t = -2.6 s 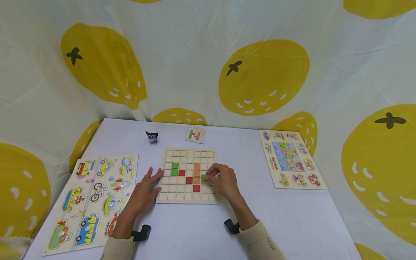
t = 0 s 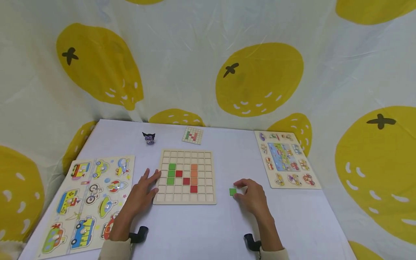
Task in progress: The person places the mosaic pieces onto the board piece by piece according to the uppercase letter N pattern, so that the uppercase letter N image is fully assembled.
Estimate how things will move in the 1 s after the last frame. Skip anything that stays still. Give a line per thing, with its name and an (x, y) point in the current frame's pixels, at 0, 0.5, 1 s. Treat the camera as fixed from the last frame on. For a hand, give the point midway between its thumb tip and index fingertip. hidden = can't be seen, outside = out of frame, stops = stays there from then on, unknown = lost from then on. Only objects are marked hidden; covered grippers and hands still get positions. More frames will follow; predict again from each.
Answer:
green square mosaic tile: (233, 191) (231, 193) (218, 190)
right hand: (239, 192) (236, 195) (222, 190)

